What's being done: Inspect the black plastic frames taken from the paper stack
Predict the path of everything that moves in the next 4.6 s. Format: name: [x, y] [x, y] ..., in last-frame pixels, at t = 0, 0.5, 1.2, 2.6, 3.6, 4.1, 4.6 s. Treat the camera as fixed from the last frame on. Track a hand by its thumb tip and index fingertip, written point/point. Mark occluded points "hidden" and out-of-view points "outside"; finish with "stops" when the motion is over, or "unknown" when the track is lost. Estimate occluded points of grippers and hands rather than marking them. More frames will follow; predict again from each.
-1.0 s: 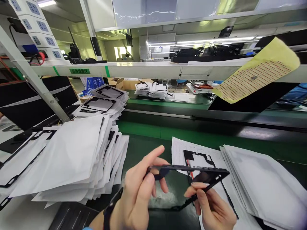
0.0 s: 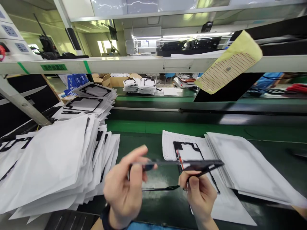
black plastic frame: [175, 174] [171, 185] [153, 170] [150, 181] [167, 155] [181, 159] [181, 164]
left hand: [140, 163]/[141, 146] [159, 182]/[164, 172] [119, 162]/[120, 164] [86, 167]/[101, 160] [134, 138]/[138, 140] [137, 146]/[141, 142] [132, 152]/[137, 146]
right hand: [192, 175]/[184, 172] [188, 190]/[178, 183] [190, 171]/[187, 169] outside/[215, 209] [244, 182]/[211, 158] outside/[218, 163] [282, 213]/[218, 153]

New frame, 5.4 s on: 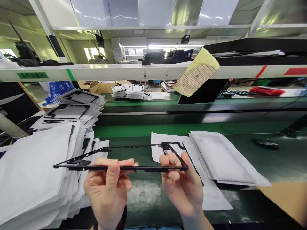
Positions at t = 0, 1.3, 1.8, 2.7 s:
black plastic frame: [127, 158] [155, 153] [146, 145] [149, 133]
left hand: [117, 159]/[118, 165] [134, 149]/[137, 148] [119, 141]/[125, 133] [125, 147]/[127, 140]
right hand: [183, 151]/[182, 163] [161, 158]/[149, 155] [172, 173]/[151, 173] [169, 153]/[162, 159]

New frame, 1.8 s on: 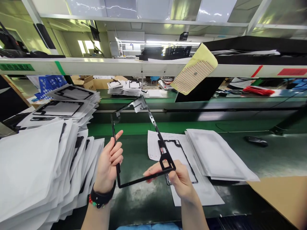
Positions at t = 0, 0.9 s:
black plastic frame: [141, 144] [146, 132]
left hand: [113, 140]/[121, 132] [120, 146]/[123, 139]
right hand: [168, 174]/[147, 174] [165, 152]/[158, 158]

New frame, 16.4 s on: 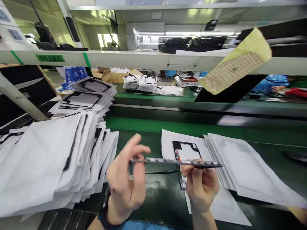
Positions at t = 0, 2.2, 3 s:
black plastic frame: [173, 166] [144, 180] [162, 153]
left hand: [139, 161]/[139, 139] [68, 162]/[98, 159] [130, 141]/[133, 143]
right hand: [195, 166]/[192, 164] [218, 227]/[204, 208] [216, 169]/[196, 155]

